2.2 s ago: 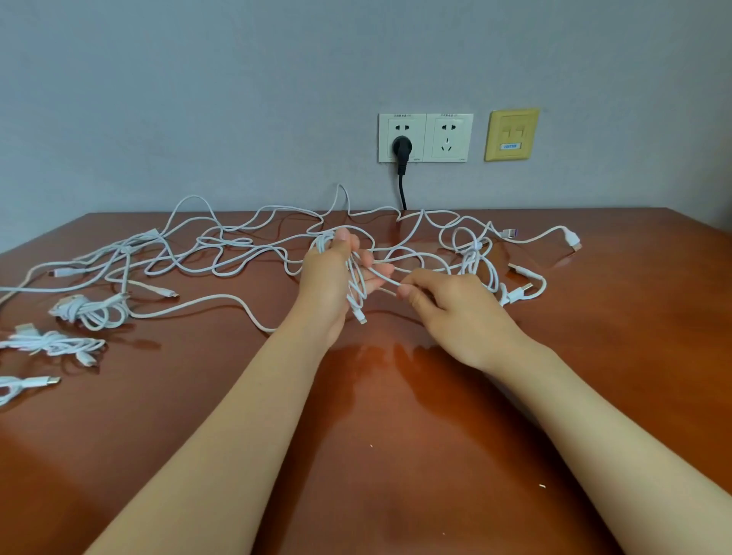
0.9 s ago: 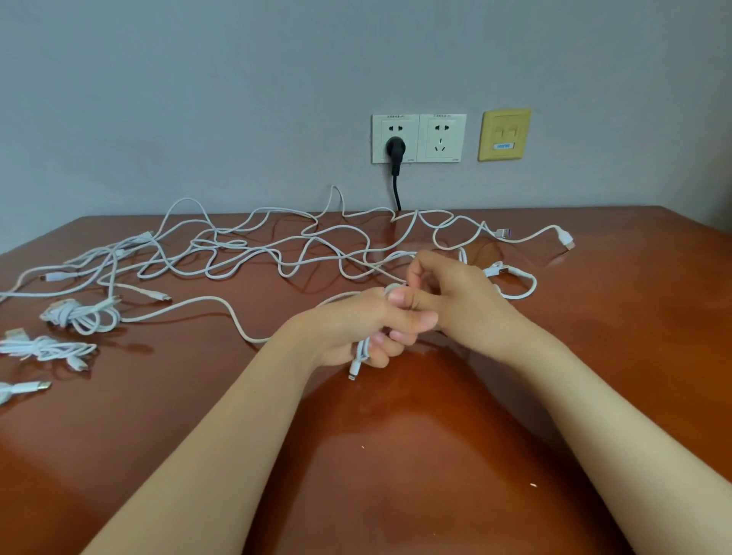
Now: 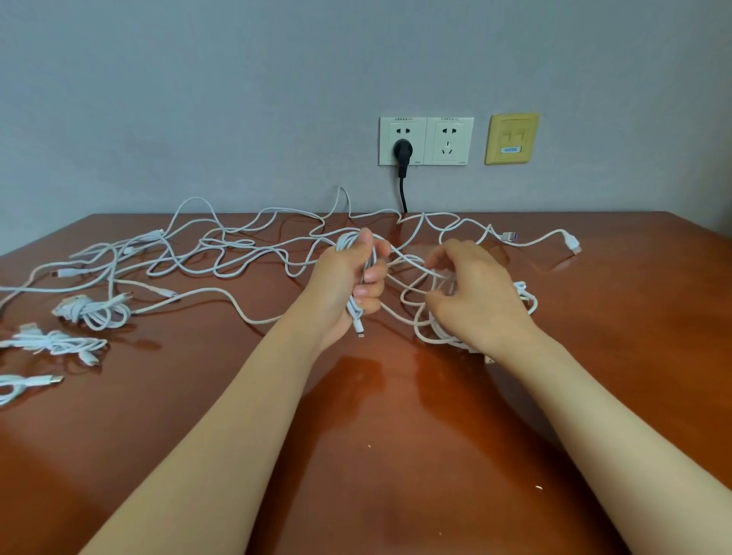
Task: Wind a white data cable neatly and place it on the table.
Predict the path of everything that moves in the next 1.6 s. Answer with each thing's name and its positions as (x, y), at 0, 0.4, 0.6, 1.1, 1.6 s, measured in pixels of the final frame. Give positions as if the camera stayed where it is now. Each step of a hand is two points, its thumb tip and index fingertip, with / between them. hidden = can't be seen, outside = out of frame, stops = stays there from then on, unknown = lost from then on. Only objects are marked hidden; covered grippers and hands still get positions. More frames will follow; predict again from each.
white data cable: (355, 277) (341, 262) (340, 261) (369, 278) (380, 286)
left hand: (369, 229)/(387, 255) (343, 214)/(367, 234) (336, 216)/(361, 236) (375, 232)/(393, 259) (408, 248)/(414, 276)
right hand: (433, 286)/(425, 265) (451, 268)/(437, 250) (439, 253)/(436, 251) (466, 248)/(461, 245) (438, 280)/(422, 268)

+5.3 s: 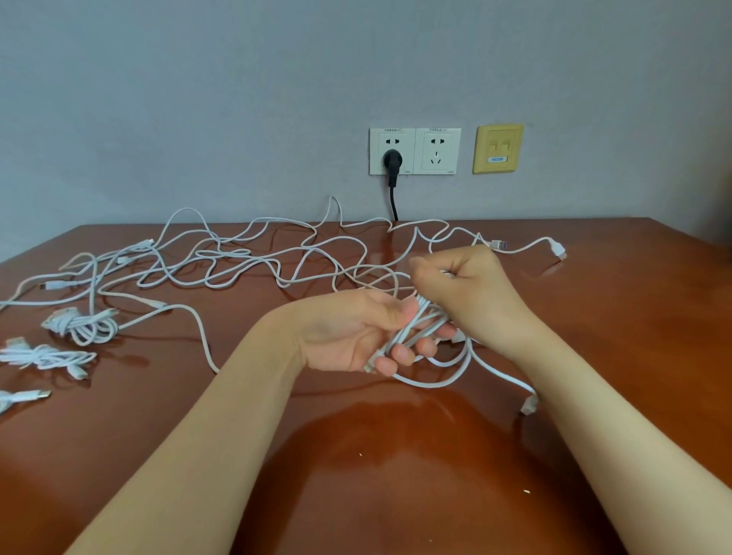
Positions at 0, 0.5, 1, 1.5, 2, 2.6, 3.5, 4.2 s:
white data cable: hidden (424, 301) (424, 305) (423, 312) (390, 269) (400, 310) (369, 255) (425, 308)

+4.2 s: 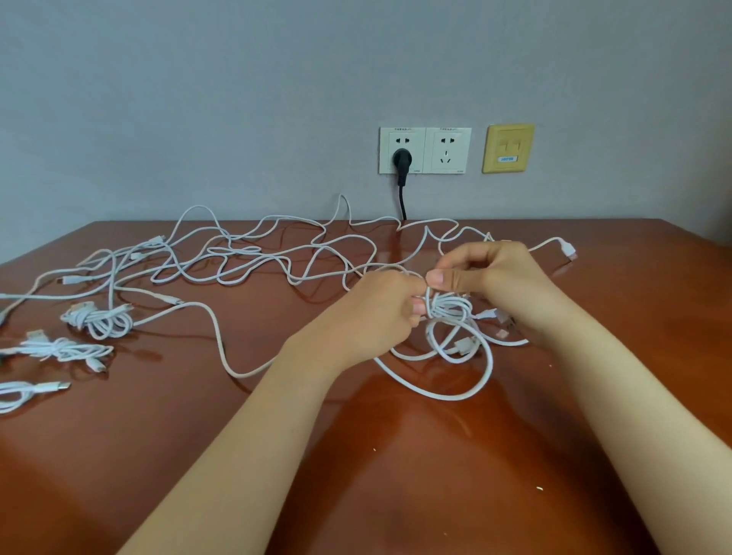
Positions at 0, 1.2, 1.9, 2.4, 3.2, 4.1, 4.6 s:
white data cable: (437, 306) (414, 287) (424, 256) (400, 242) (410, 266) (426, 271) (407, 265)
left hand: (408, 298)/(411, 312) (401, 282)/(406, 279) (399, 262)/(420, 240) (373, 264)/(395, 237) (401, 272)/(416, 251) (425, 272)/(444, 233) (421, 253)/(422, 233)
right hand: (421, 281)/(432, 276) (406, 271)/(407, 272) (421, 270)/(420, 269) (386, 271)/(380, 261) (411, 260)/(419, 264) (432, 245)/(411, 271) (414, 259)/(395, 258)

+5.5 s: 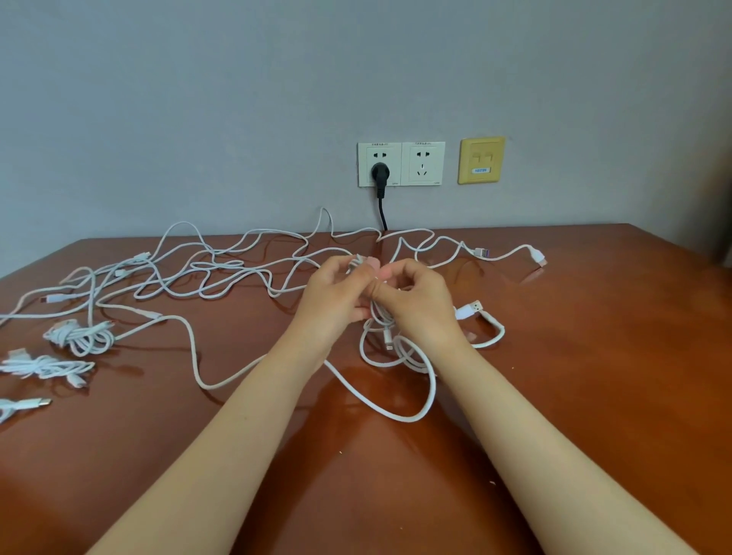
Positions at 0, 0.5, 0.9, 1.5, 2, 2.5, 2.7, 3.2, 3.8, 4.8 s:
white data cable: (369, 284) (358, 269) (298, 265) (62, 424) outside stops
white data cable: (343, 381) (343, 381) (343, 381) (343, 381) (343, 381) (283, 395) (353, 386) (446, 341) (444, 350) (414, 337)
left hand: (375, 260)/(374, 260) (335, 262)/(336, 244) (262, 277)/(270, 251) (22, 414)/(61, 400) (2, 440)/(55, 434) (185, 382)/(205, 341) (235, 368)/(240, 316) (284, 326)/(275, 298) (345, 332)/(374, 320) (296, 308)/(295, 272)
right hand: (358, 276)/(374, 280) (362, 290)/(367, 273) (321, 278)/(314, 272) (72, 460)/(91, 445) outside/(6, 512) (237, 357)/(249, 346) (301, 341)/(308, 339) (375, 320)/(382, 306) (379, 300)/(370, 296) (326, 309)/(340, 316)

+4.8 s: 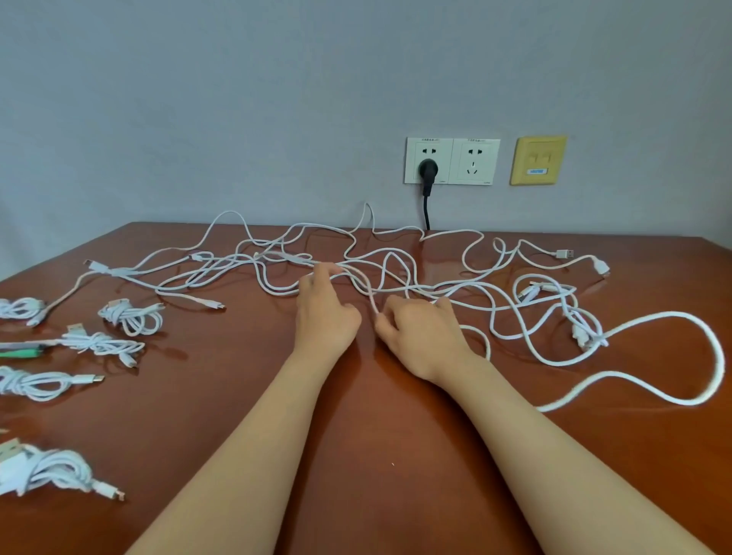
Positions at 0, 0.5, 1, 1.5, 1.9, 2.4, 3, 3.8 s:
white data cable: (486, 349) (463, 379) (431, 438) (440, 443) (445, 400) (442, 405) (403, 336) (398, 290)
left hand: (342, 305)/(342, 267) (341, 287)/(351, 285) (398, 322)/(433, 320) (377, 291)/(390, 300) (328, 267)/(348, 273) (354, 268)/(384, 284) (323, 285)/(332, 291) (419, 283)/(418, 322)
right hand: (374, 308)/(387, 317) (416, 306)/(412, 310) (413, 285)/(405, 305) (386, 294)/(390, 313) (391, 289)/(383, 287) (374, 316)/(381, 323) (395, 348)/(382, 360) (392, 283)/(396, 292)

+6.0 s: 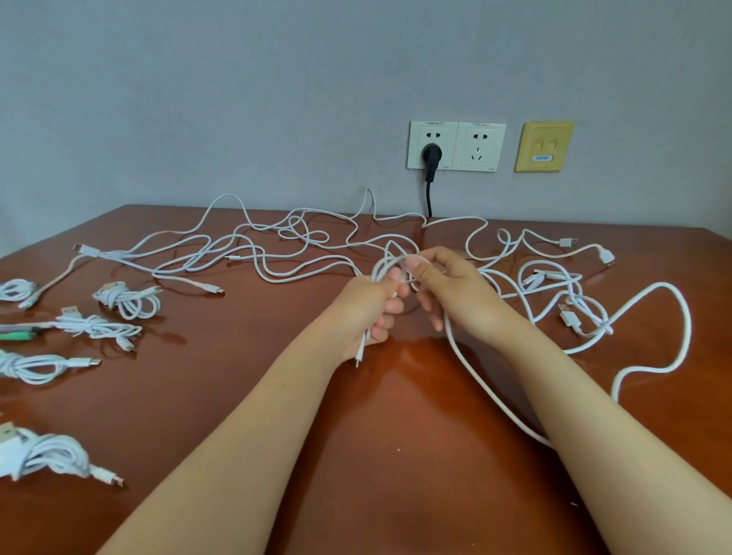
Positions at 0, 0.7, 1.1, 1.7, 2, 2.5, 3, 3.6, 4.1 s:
white data cable: (389, 275) (370, 275) (373, 269) (306, 287) (318, 286) (342, 290) (364, 298) (361, 285) (344, 278)
left hand: (397, 269)/(403, 291) (388, 257)/(406, 279) (380, 265)/(390, 290) (297, 250)/(309, 258) (317, 248)/(329, 261) (351, 255)/(366, 283) (374, 240)/(386, 303) (387, 267)/(377, 297) (357, 252)/(371, 274)
right hand: (403, 256)/(408, 273) (385, 305)/(386, 320) (378, 302)/(373, 285) (378, 308)/(378, 274) (396, 328)/(391, 305) (353, 301)/(357, 298) (342, 320)/(368, 285) (356, 302)/(380, 259) (393, 278)/(395, 288)

